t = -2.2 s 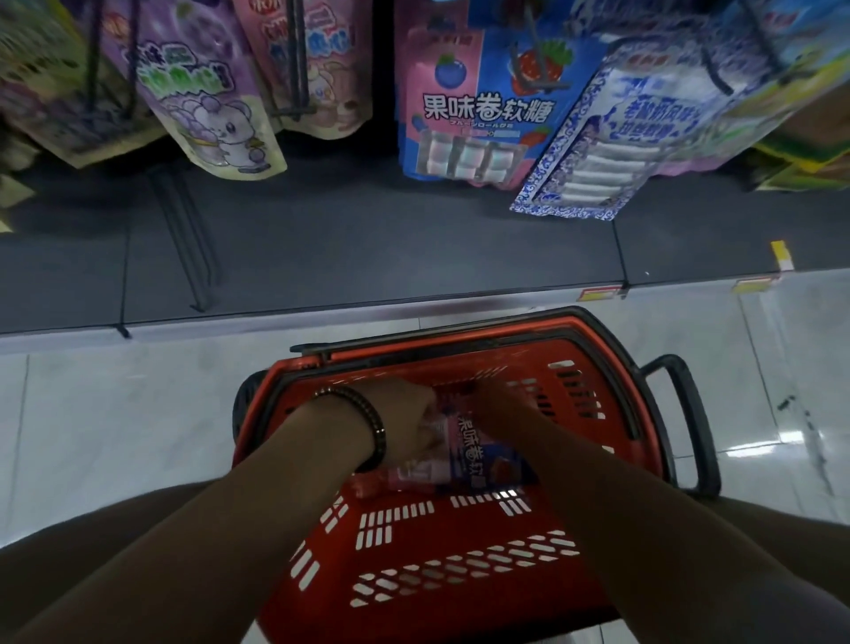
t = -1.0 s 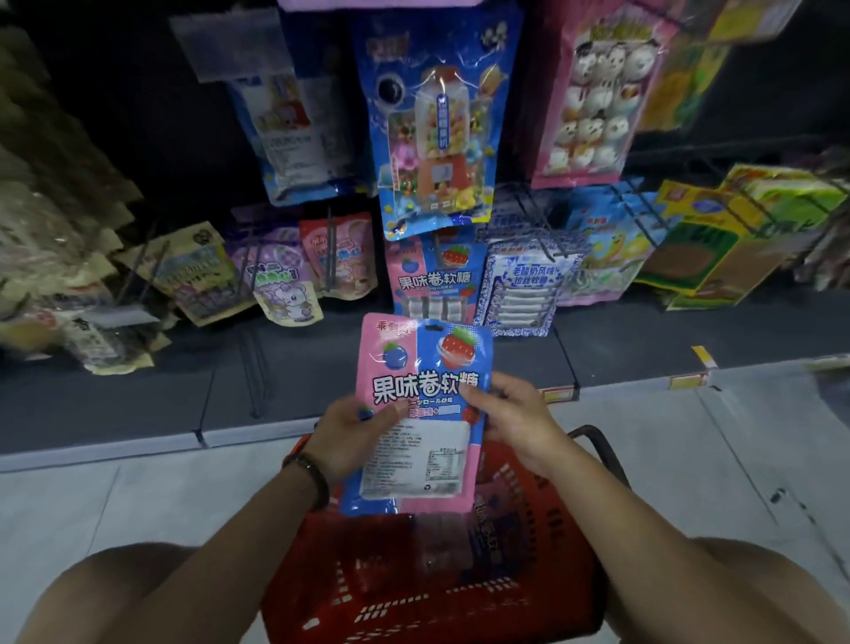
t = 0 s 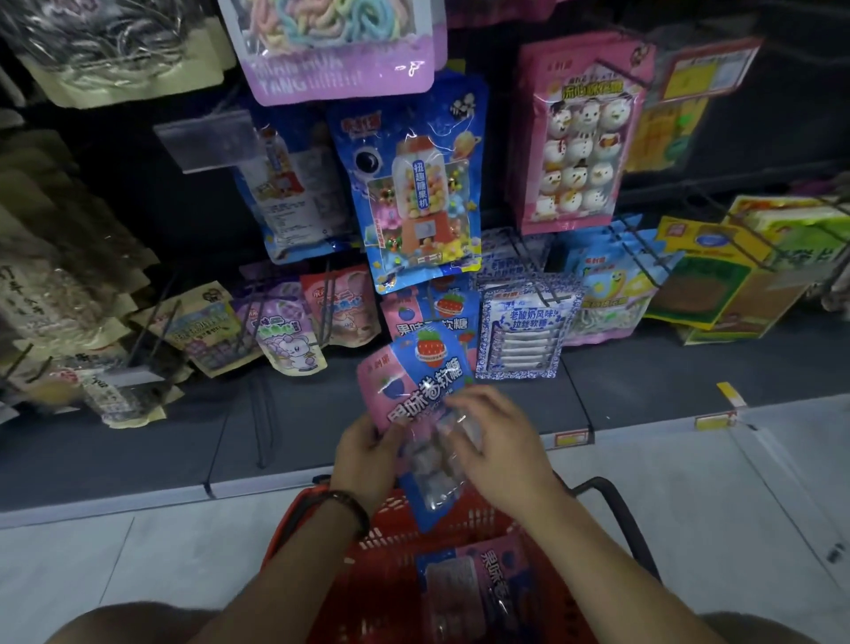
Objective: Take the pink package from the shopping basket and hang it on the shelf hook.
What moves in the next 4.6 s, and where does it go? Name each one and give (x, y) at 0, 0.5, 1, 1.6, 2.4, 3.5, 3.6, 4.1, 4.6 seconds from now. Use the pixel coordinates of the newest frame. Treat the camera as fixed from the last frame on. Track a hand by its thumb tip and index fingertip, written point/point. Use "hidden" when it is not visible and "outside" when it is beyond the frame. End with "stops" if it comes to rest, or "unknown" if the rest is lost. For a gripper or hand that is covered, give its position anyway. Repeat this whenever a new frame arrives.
pink and blue fruit roll candy package: (422, 418) (435, 408) (435, 370) (437, 357) (431, 334) stops
left hand: (405, 418)/(409, 418) (403, 387)/(409, 386) (405, 351)/(412, 358) (409, 349)/(418, 345) (401, 341)/(399, 354) (415, 519)/(412, 515) (414, 532)/(410, 527) (413, 528)/(408, 523) (413, 533)/(406, 532)
right hand: (447, 422)/(444, 396) (462, 373)/(465, 331) (460, 349)/(468, 306) (454, 359)/(464, 316) (446, 412)/(442, 392) (476, 552)/(479, 530) (483, 535)/(488, 523) (488, 565)/(501, 555) (486, 547)/(488, 547)

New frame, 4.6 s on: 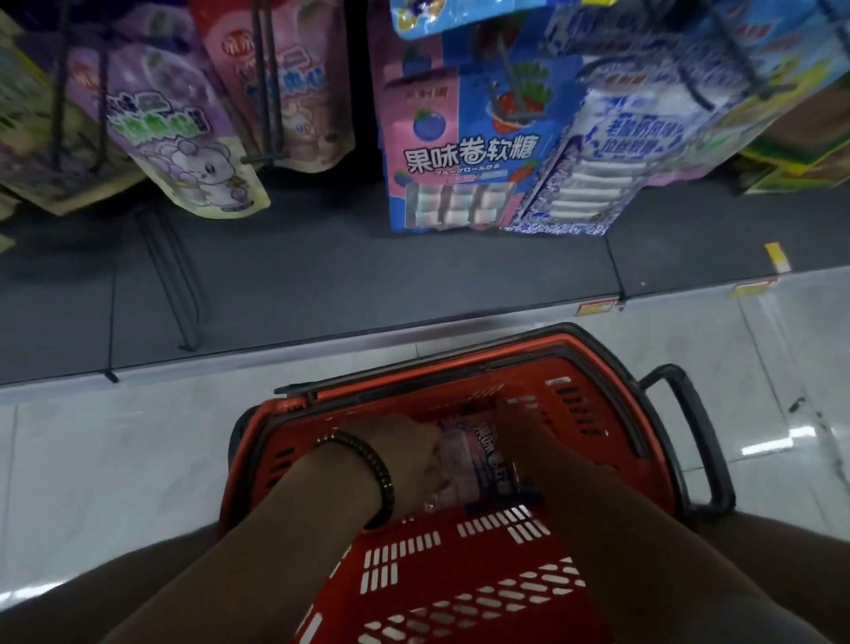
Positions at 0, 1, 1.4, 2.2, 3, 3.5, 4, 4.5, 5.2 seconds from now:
pink and blue fruit roll candy package: (471, 463) (523, 528) (546, 496) (608, 435) (516, 224) (506, 182) (491, 172) (491, 161) (464, 102)
left hand: (452, 467)/(433, 456) (497, 489)/(498, 477) (461, 479)/(480, 471) (604, 433)/(598, 388) (451, 199)/(459, 194) (447, 138)/(450, 154) (442, 118)/(459, 139) (487, 242)/(472, 159) (478, 181)/(445, 80)
right hand: (493, 427)/(492, 424) (510, 478)/(475, 438) (630, 425)/(606, 389) (644, 445)/(598, 406) (631, 155)/(615, 219) (596, 118)/(577, 135) (551, 144)/(568, 100) (505, 220)/(516, 147) (467, 144)/(486, 76)

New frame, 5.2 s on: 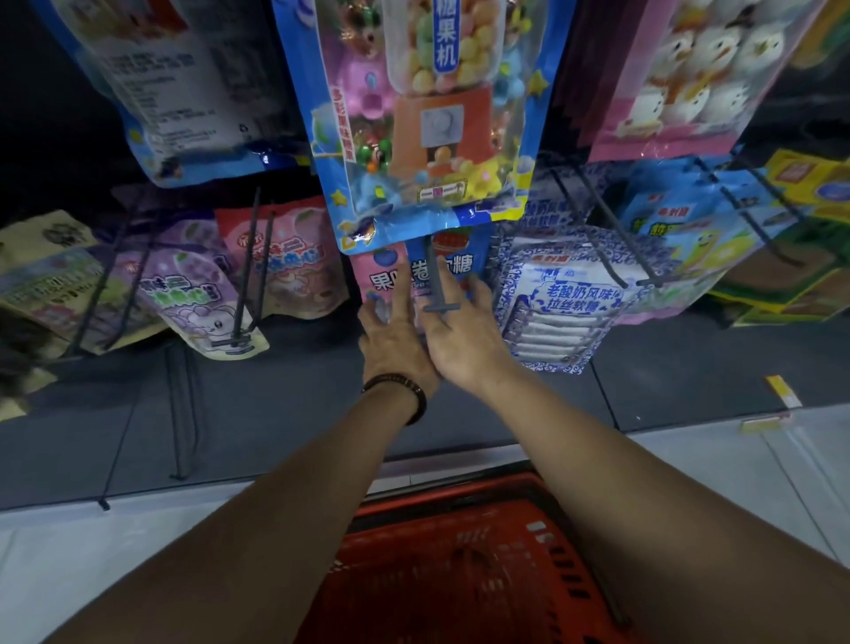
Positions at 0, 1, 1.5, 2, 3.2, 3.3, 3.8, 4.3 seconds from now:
blue and white yogurt candy package: (564, 303) (582, 295) (584, 283) (587, 265) stops
blue gumball machine candy package: (432, 80) (432, 80) (432, 80) (432, 80) (425, 82) (424, 81) (428, 74) (432, 125)
left hand: (439, 334)/(403, 261) (569, 365)/(584, 268) unknown
right hand: (424, 308)/(440, 256) (591, 299)/(587, 281) unknown

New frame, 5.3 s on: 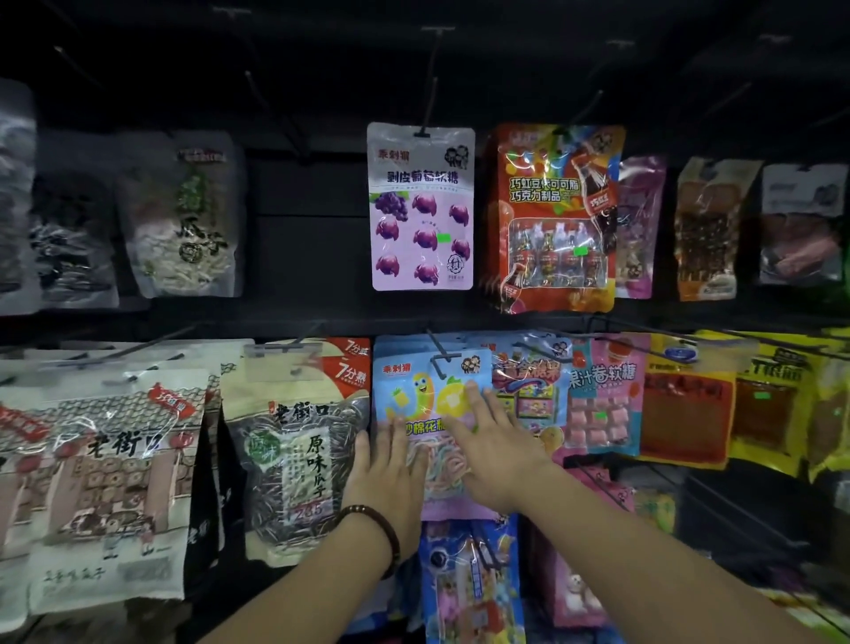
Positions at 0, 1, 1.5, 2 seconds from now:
cream sunflower seed bag with clear window: (297, 449) (302, 432) (304, 430) (294, 421)
left hand: (419, 507)/(421, 432) (316, 520)/(305, 426) (313, 503)/(310, 413) (157, 551)/(150, 490)
right hand: (470, 471)/(446, 408) (343, 494)/(327, 416) (341, 470)/(339, 399) (233, 512)/(215, 429)

